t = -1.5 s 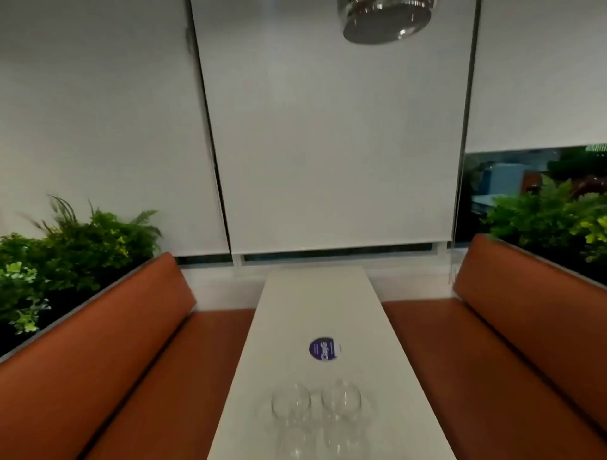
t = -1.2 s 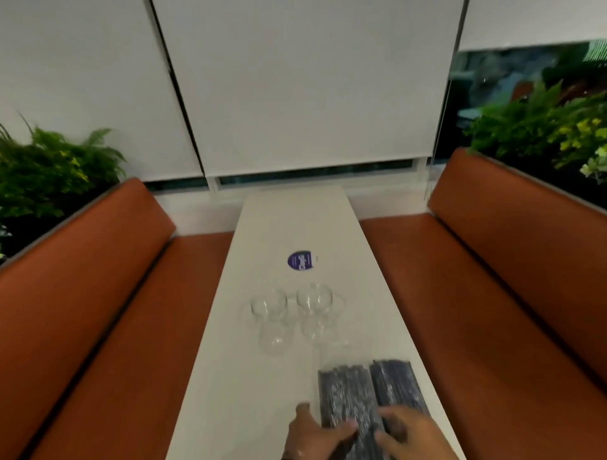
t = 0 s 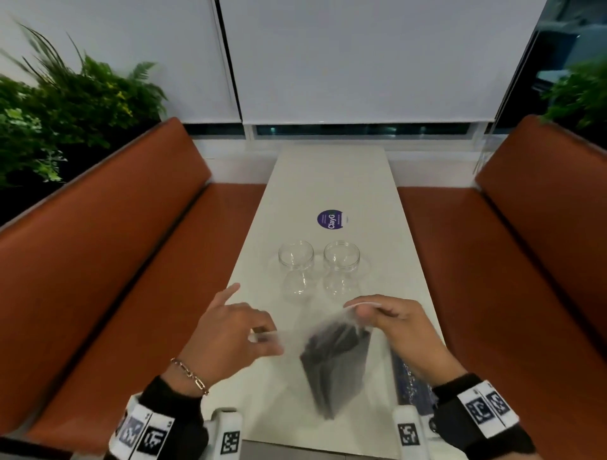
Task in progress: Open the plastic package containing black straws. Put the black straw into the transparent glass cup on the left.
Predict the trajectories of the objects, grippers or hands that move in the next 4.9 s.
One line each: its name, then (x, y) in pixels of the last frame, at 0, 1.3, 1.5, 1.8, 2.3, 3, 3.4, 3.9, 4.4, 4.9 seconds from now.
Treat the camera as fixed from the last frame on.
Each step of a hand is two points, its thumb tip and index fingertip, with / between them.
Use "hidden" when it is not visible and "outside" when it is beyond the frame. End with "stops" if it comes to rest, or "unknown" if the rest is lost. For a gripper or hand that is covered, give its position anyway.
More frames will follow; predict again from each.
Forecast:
wide clear plastic bag: (324, 359) (322, 335) (333, 334) (341, 342) (347, 347) (337, 331) (338, 334) (340, 331) (331, 346) (321, 351)
bunch of thick black straws: (335, 365) (333, 350) (337, 346) (346, 352) (341, 363) (336, 348) (334, 347) (347, 329) (340, 334) (333, 344)
left hand: (292, 356)/(273, 342) (276, 295)/(274, 294) (274, 296)/(271, 295) (291, 318)/(285, 298) (355, 343)/(347, 320) (331, 356)/(305, 350) (322, 334)/(327, 323) (366, 367)/(347, 318) (350, 374)/(339, 347) (351, 373)/(333, 338)
right hand: (358, 310)/(349, 305) (363, 315)/(369, 313) (405, 327)/(408, 324) (394, 364)/(405, 313) (352, 350)/(344, 336) (322, 358)/(346, 319) (327, 369)/(348, 330) (329, 356)/(333, 337) (326, 382)/(332, 343) (356, 327)/(340, 320)

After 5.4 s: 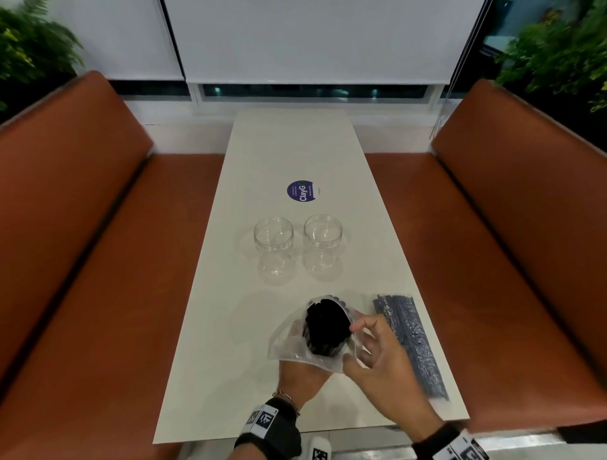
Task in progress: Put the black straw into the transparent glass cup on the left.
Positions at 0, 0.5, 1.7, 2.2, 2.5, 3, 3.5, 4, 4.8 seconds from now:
wide clear plastic bag: (315, 341) (311, 345) hidden hidden (330, 346) (311, 343) (191, 272) (203, 189) (237, 179)
bunch of thick black straws: (326, 327) (327, 330) hidden hidden (345, 315) (314, 312) (231, 251) (248, 213) (234, 195)
right hand: (345, 361)/(349, 337) (347, 358)/(349, 322) unknown

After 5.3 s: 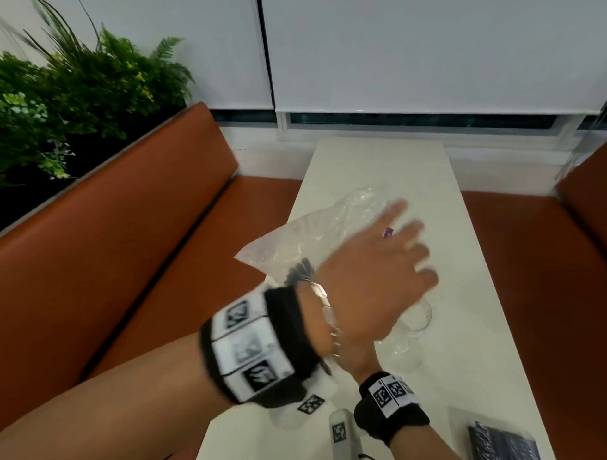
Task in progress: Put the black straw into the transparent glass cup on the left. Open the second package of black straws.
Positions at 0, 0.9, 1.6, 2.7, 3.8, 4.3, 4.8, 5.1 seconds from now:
wide clear plastic bag: (308, 239) (318, 208) (316, 383) (335, 456) outside stops
bunch of thick black straws: (301, 273) (328, 314) (345, 313) stops
narrow clear plastic bag: (501, 440) (501, 440) (501, 440) (501, 440) outside outside (486, 454) outside
bunch of thin black straws: (501, 443) (501, 443) (501, 443) (501, 443) outside outside (470, 457) (461, 450)
left hand: (386, 301)/(400, 275) (295, 175)/(251, 210) (195, 388)/(202, 450) (284, 396)/(257, 378) outside outside outside outside
right hand: (304, 339)/(315, 323) (306, 331)/(351, 273) outside (395, 457)/(400, 451) outside/(549, 459) outside outside outside

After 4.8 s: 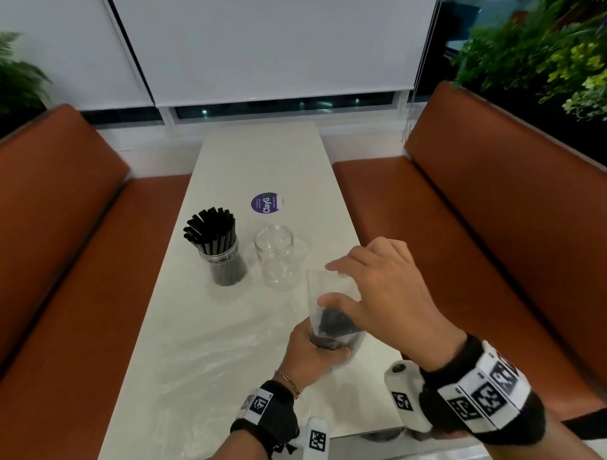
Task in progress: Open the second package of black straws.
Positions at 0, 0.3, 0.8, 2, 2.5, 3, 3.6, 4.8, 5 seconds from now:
narrow clear plastic bag: (333, 313) (328, 322) (327, 323) (334, 303) (345, 288) (353, 310) (356, 316) (241, 249) (240, 252)
bunch of thin black straws: (335, 327) (328, 325) (325, 328) (333, 322) (342, 301) (352, 310) (355, 306) (247, 231) (247, 237)
right hand: (317, 301)/(329, 271) (317, 284)/(314, 286) (326, 327)/(350, 322) (361, 336)/(353, 230) (318, 334)/(332, 279) (324, 342)/(333, 314) (338, 330)/(334, 326) (278, 258)/(291, 213) (262, 259)/(277, 217)

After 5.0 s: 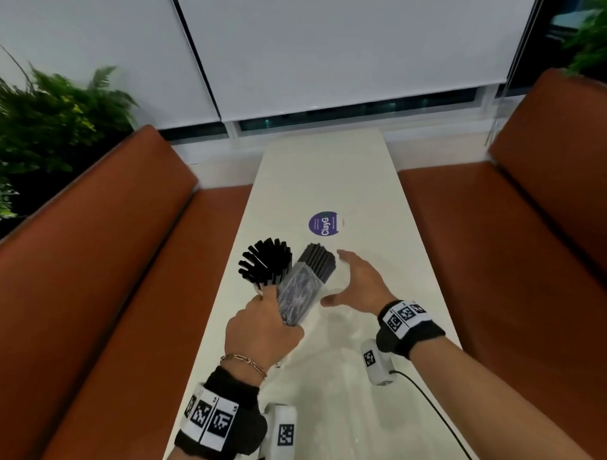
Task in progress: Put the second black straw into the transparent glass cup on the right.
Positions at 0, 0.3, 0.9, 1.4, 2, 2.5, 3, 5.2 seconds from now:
narrow clear plastic bag: (297, 294) (311, 300) (329, 301) (313, 296) (307, 298) (305, 299) (322, 295) (224, 299)
bunch of thin black straws: (305, 280) (323, 293) (333, 302) (324, 299) (321, 300) (320, 300) (333, 299) (340, 269)
left hand: (299, 326)/(279, 299) (303, 329)/(297, 297) (307, 309)/(315, 275) (288, 310)/(315, 269) (284, 299)/(315, 263) (287, 298)/(316, 263) (306, 302)/(331, 265) (131, 307)/(159, 302)
right hand: (320, 301)/(338, 250) (339, 328)/(349, 265) (329, 330)/(334, 287) (329, 328)/(336, 286) (331, 329)/(334, 286) (331, 328)/(333, 289) (327, 332)/(334, 287) (342, 315)/(391, 244)

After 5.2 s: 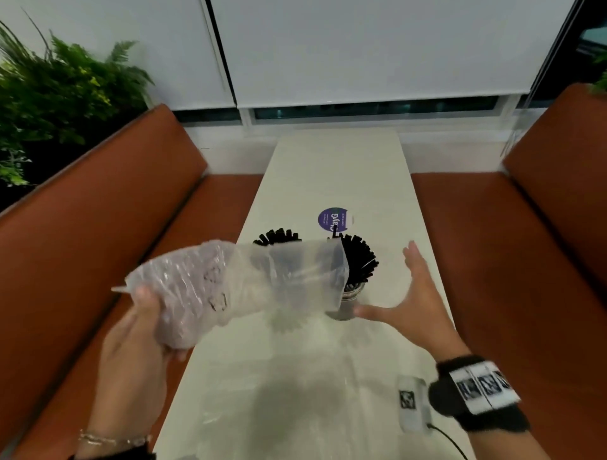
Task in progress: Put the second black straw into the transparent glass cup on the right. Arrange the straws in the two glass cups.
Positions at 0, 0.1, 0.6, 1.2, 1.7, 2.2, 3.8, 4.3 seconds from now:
narrow clear plastic bag: (237, 285) (251, 309) (286, 398) (274, 422) (278, 402) (240, 373) stops
bunch of thin black straws: (351, 266) (351, 266) (351, 266) (351, 266) (351, 266) (351, 266) (334, 257) (348, 266)
left hand: (146, 283)/(171, 281) (166, 311)/(199, 310) (199, 397)/(219, 407) (185, 385)/(190, 413) (195, 381)/(191, 403) (274, 345)/(254, 323) (358, 296)/(329, 262) (362, 294)/(327, 262)
right hand: (353, 311)/(405, 245) (371, 314)/(387, 266) (374, 369)/(373, 376) (358, 374)/(346, 378) (350, 368)/(344, 374) (358, 316)/(393, 287) (304, 261)/(324, 233) (334, 251)/(334, 247)

